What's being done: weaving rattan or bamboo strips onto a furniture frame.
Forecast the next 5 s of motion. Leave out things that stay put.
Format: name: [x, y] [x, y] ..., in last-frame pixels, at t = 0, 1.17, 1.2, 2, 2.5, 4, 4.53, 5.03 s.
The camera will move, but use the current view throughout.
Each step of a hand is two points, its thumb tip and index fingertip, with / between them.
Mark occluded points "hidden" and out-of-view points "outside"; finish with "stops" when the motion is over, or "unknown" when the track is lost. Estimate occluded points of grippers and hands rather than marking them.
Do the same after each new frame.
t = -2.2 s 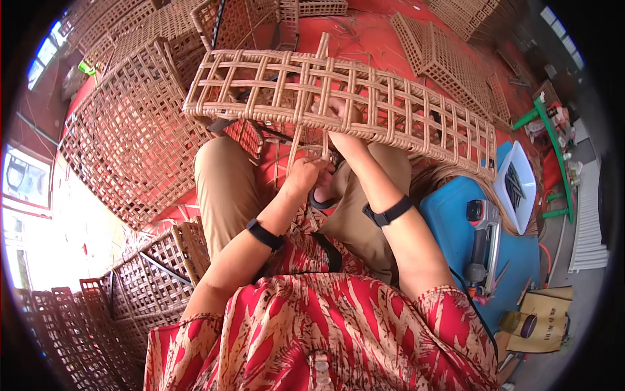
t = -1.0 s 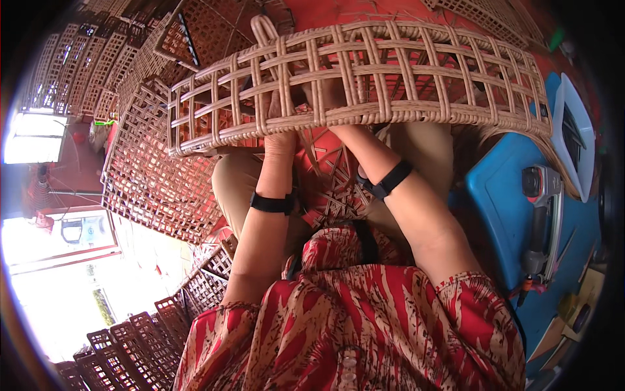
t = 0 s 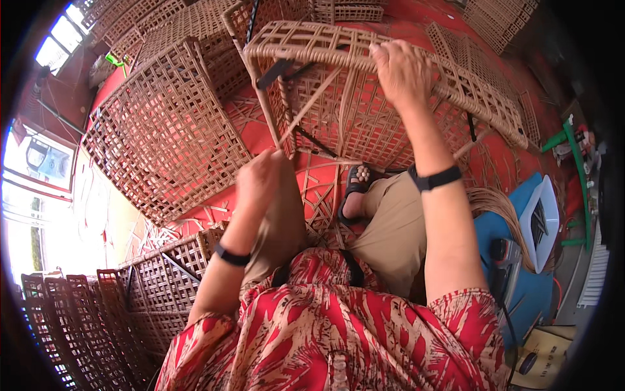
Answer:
woven rattan furniture frame: [376, 93] [374, 82] [374, 81] [374, 92] [377, 84] [371, 92] [382, 100] [381, 108]
flat tan rattan strip: [311, 104] hidden hidden [284, 108] [317, 129] [325, 86] [310, 110] [344, 102]
left hand: [274, 159]/[273, 158] [365, 57]/[353, 54] [364, 57]/[353, 56] [228, 173]/[223, 179] [252, 152]/[252, 151] [305, 104]/[291, 106] [361, 90]/[353, 85] [343, 121]/[344, 138]
right hand: [372, 47]/[386, 46] [382, 35]/[391, 38] [382, 35]/[391, 39] [381, 26]/[390, 35] [383, 35]/[392, 36] [377, 49]/[385, 44] [367, 42]/[385, 35] [391, 40]/[390, 36]

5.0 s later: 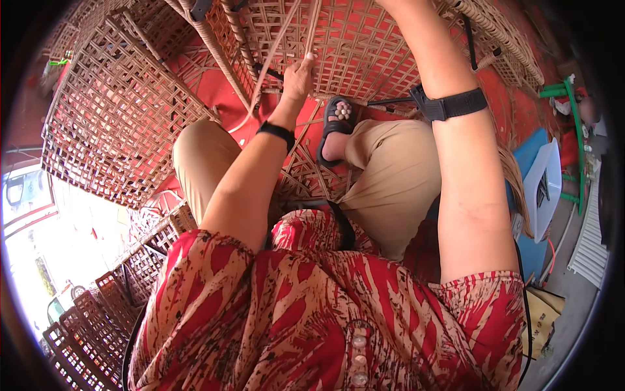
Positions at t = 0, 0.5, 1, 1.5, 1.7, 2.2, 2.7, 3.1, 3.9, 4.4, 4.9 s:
woven rattan furniture frame: [361, 39] [348, 20] [354, 15] [347, 24] [346, 34] [322, 28] [354, 46] [353, 45] [335, 36] [334, 32] [345, 39]
flat tan rattan strip: [312, 34] [306, 21] [317, 29] [291, 21] [267, 96] stops
long tan rattan strip: hidden hidden hidden hidden hidden hidden hidden hidden hidden [349, 140] [376, 126]
left hand: [314, 56]/[317, 74] [299, 40]/[306, 51] [305, 16]/[297, 22] [284, 45]/[278, 54] [239, 60]/[217, 66] [192, 51]/[176, 50] [128, 76]/[108, 48] [262, 18]/outside outside outside [257, 12]/outside
right hand: outside outside outside outside outside [312, 7]/outside [290, 18]/outside [391, 116]/[392, 111] [338, 169]/[341, 171] [347, 151]/[344, 153] [370, 142]/[371, 129]

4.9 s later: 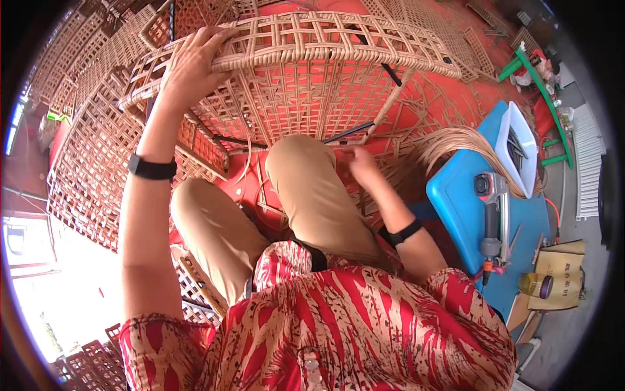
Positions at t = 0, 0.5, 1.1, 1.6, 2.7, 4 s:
woven rattan furniture frame: [291, 78] [285, 76] [280, 72] [274, 75] [263, 74] [290, 78]
long tan rattan strip: [342, 149] [383, 169] [369, 172] [360, 172] [348, 166] [403, 183]
left hand: [228, 70]/[236, 27] [244, 61]/[238, 21] [245, 61]/[235, 23] [262, 63]/[237, 26] [261, 69]/[244, 38] [259, 55]/[246, 27]
right hand: [339, 163]/[339, 152] [390, 126]/[356, 124] [361, 135]/[344, 139] [354, 138]/[337, 137] [350, 134]/[335, 134] [435, 135]/[426, 99]

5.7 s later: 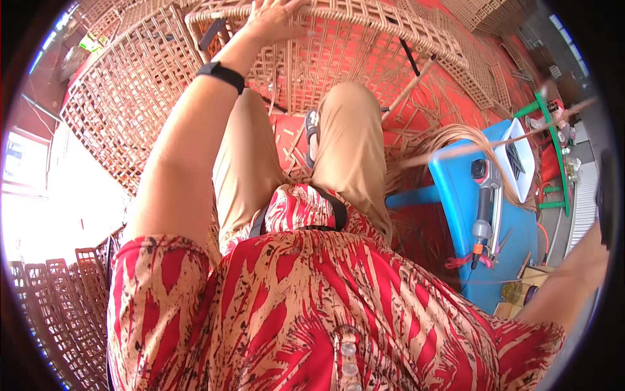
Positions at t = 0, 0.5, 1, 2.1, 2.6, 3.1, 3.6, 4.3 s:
woven rattan furniture frame: [322, 49] [322, 44] [332, 64] [340, 50] [346, 48] stops
long tan rattan strip: hidden hidden [537, 112] [369, 159] [344, 205] [378, 90] [352, 102] [369, 89]
left hand: [307, 31]/outside [302, 56]/[300, 17] [315, 79]/[310, 58] outside [97, 88]/[92, 48] [354, 104]/[359, 94] [279, 93]/[293, 83] [368, 36]/[361, 35]

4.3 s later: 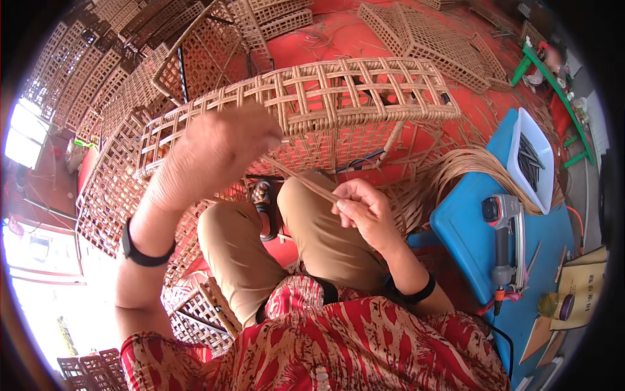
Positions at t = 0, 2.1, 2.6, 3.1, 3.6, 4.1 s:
woven rattan furniture frame: [298, 117] [319, 119] [331, 124] [330, 120] [327, 125] [328, 139]
long tan rattan strip: [303, 181] [349, 158] [335, 162] [338, 155] [328, 120] [350, 145]
left hand: [271, 141]/[270, 136] [314, 64]/[327, 61] [306, 73]/[317, 67] [310, 80]/[322, 66] [306, 88]/[323, 71] [320, 91]/[337, 80]
right hand: [339, 197]/[331, 194] [352, 175]/[344, 170] [343, 180]/[335, 173] [340, 176]/[332, 169] [326, 137]/[317, 141] [342, 143]/[332, 150]

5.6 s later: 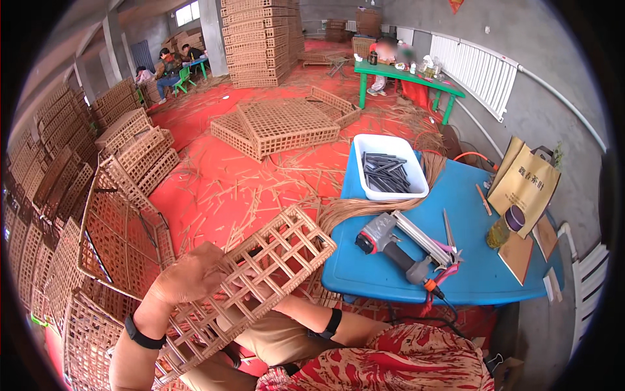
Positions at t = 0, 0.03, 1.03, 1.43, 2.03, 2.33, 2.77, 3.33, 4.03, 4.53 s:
woven rattan furniture frame: [244, 288] [246, 288] [254, 314] [242, 316] [240, 322] [240, 321] [238, 321] [239, 322] [227, 327] [234, 330]
long tan rattan strip: [249, 283] [250, 283] [261, 302] [255, 297] [260, 294] [260, 290] [258, 288] [260, 288] [272, 280] [283, 270]
left hand: [219, 276]/[222, 267] [221, 276]/[224, 266] [242, 289]/[246, 284] [239, 291]/[243, 284] [249, 297]/[258, 289] [249, 298]/[260, 289] [250, 297]/[260, 288] [252, 299]/[259, 290] [234, 282]/[238, 276] [234, 286]/[235, 275]
right hand: [239, 281]/[229, 283] [239, 281]/[230, 284] [302, 326]/[292, 324] [262, 304]/[258, 284] [259, 307]/[259, 277] [259, 305]/[259, 275] [259, 305]/[259, 274] [259, 302]/[259, 273] [267, 295]/[271, 264] [279, 280]/[278, 256]

